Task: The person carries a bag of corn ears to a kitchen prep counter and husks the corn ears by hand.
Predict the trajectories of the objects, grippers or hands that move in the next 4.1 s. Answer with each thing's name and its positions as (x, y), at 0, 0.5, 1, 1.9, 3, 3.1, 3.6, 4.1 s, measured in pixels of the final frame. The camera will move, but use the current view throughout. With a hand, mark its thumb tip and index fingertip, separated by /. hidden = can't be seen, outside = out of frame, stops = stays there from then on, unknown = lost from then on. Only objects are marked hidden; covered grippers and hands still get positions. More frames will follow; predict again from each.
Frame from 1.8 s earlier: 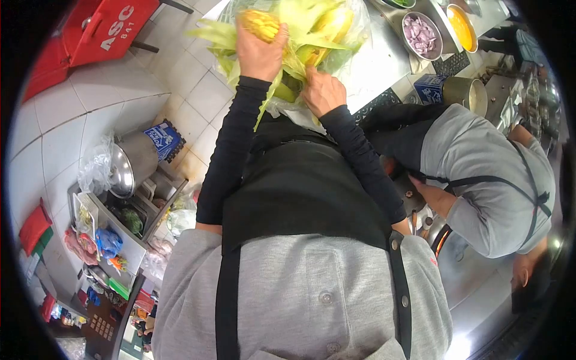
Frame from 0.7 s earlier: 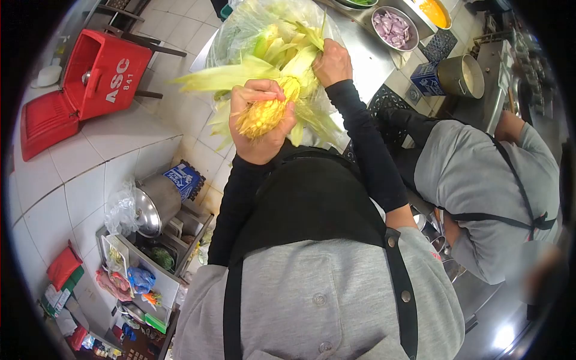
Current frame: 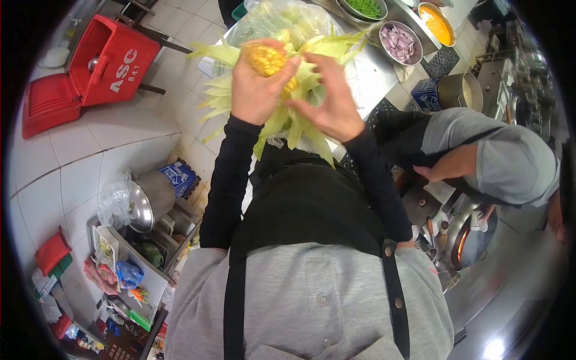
yellow corn cob: (272, 65) (301, 68) (310, 58) (245, 49) (229, 59) (223, 60) (245, 84) (233, 70)
bunch of pale green corn husks: (292, 103) (272, 98) (263, 100) (300, 102) (277, 110) (273, 109) (295, 106) (281, 124)
left hand: (298, 62)/(282, 47) (278, 100)/(270, 65) (250, 104)/(252, 97) (281, 68)/(279, 61) (254, 75)/(243, 41) (251, 73)/(238, 43) (284, 73)/(264, 62) (266, 65)/(256, 61)
right hand: (296, 100)/(307, 62) (283, 93)/(290, 72) (293, 66)/(302, 56) (275, 91)/(293, 52) (276, 81)/(276, 70) (286, 79)/(285, 73) (279, 83)/(282, 57) (277, 92)/(277, 74)

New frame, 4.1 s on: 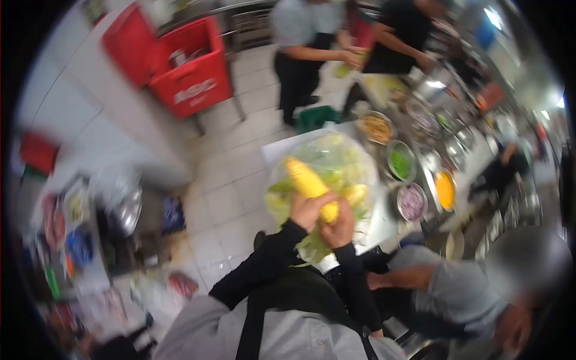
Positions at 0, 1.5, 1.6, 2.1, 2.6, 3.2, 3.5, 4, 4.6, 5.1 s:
yellow corn cob: (311, 186) (297, 177) (297, 177) (307, 182) (315, 177) (321, 176) (320, 188) (321, 195) (320, 190) (311, 188)
bunch of pale green corn husks: (320, 238) (321, 231) (321, 228) (326, 235) (329, 234) (335, 230) (331, 234) (329, 236) (333, 233) (330, 232)
left hand: (334, 197)/(328, 189) (320, 176)/(315, 177) (320, 177)/(316, 177) (325, 191)/(321, 179) (334, 192)/(330, 181) (340, 193)/(335, 175) (340, 207)/(336, 187) (338, 215)/(337, 194) (335, 208)/(333, 187) (322, 196)/(320, 178)
right hand: (324, 215)/(332, 204) (316, 206)/(329, 187) (317, 207)/(333, 186) (316, 221)/(330, 185) (314, 220)/(326, 198) (344, 221)/(349, 194) (342, 197)/(343, 200) (349, 198)/(344, 208) (349, 198)/(343, 207) (348, 196)/(342, 201)

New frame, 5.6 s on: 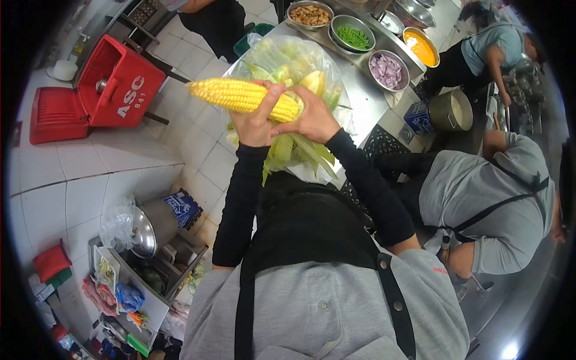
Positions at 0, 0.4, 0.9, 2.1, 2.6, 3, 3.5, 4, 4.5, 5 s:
yellow corn cob: (245, 98) (242, 102) (246, 82) (247, 81) (258, 76) (254, 83) (270, 83) (268, 68) (252, 87) (256, 99)
bunch of pale green corn husks: (301, 144) (300, 144) (297, 141) (296, 137) (299, 134) (309, 127) (302, 120) (311, 121) (338, 86) outside
left hand: (277, 90)/(263, 84) (263, 83)/(246, 84) (275, 78)/(269, 77) (267, 71)/(264, 71) (263, 78)/(266, 70) (258, 88)/(258, 74) (275, 75)/(283, 71) (278, 77)/(279, 68) (257, 102)/(271, 87) (260, 117)/(265, 100)
right hand: (280, 124)/(285, 96) (275, 109)/(290, 94) (284, 115)/(289, 104) (278, 109)/(287, 96) (288, 104)/(283, 91) (297, 106)/(292, 93) (308, 102)/(309, 91) (299, 98)/(290, 86) (341, 49)/(340, 45) outside

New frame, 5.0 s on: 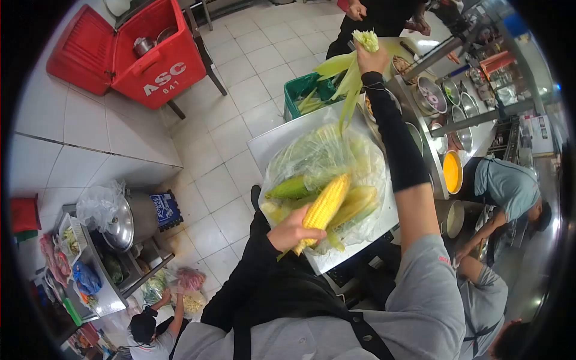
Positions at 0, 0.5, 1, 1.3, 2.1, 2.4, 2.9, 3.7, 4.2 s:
yellow corn cob: (324, 209) (330, 203) (340, 198) (349, 205) (362, 196) (346, 191) (332, 182) (335, 171) (350, 205)
bunch of pale green corn husks: (351, 67) (311, 103) stops
left hand: (325, 235)/(328, 210) (328, 231)/(331, 205) (335, 213)/(336, 202) (341, 212)/(346, 202) (349, 224)/(348, 191) (337, 221)/(341, 194) (329, 212)/(333, 184) (334, 180)/(337, 165) (344, 216)/(351, 193)
right hand: (357, 40)/(363, 39) (345, 57)/(352, 61) (400, 188)/(401, 178) (370, 237)/(371, 229) (352, 214)/(359, 202) (344, 203)/(346, 203) (339, 190)/(341, 189) (372, 229)/(369, 228) (362, 194)/(361, 186)

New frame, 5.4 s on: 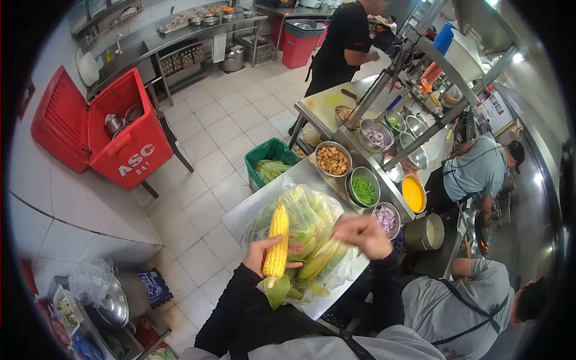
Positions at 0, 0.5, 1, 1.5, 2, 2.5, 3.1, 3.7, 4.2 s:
yellow corn cob: (277, 243) (286, 253) (286, 245) (304, 220) (317, 241) (317, 233) (322, 241) (363, 238) (329, 185)
left hand: (280, 238)/(295, 236) (292, 257)/(297, 249) (295, 249)/(293, 232) (308, 211)/(306, 200) (310, 221)/(311, 219) (301, 217)/(298, 210) (308, 212)/(311, 216) (306, 251)/(302, 254) (283, 235)/(284, 232)
right hand: (337, 237)/(333, 237) (283, 127)/(285, 123) (292, 118)/(289, 111) (304, 246)/(314, 218) (322, 259)/(330, 239) (317, 255)/(325, 238) (325, 260)/(332, 242) (359, 253)/(355, 234) (335, 199)/(336, 190)

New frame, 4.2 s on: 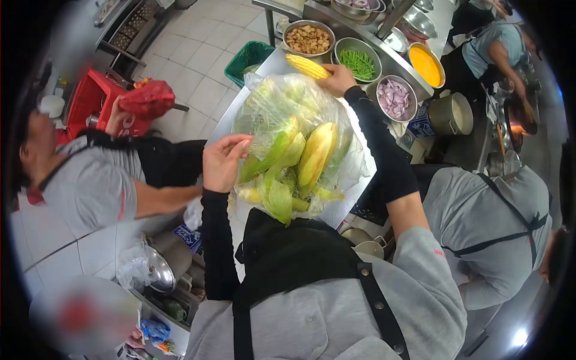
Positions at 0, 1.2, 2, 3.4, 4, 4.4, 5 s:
loose green husk leaf: (278, 198) (278, 198) (278, 198) (286, 88) (338, 140) (338, 158) (244, 61)
green unhusked corn ear: (270, 151) (270, 151) (270, 151) (268, 160) (270, 155) (273, 154) (246, 189)
left hand: (248, 143)/(250, 139) (228, 108)/(227, 108) (253, 197)/(239, 186) (256, 189)/(245, 171) (254, 191)/(247, 174) (259, 191)/(248, 170) (243, 198)/(233, 183)
right hand: (319, 81)/(319, 70) (347, 134)/(354, 121) (302, 209)/(301, 203) (299, 126)/(311, 126) (286, 57)/(292, 58) (337, 139)/(342, 133) (257, 31)/(259, 25)

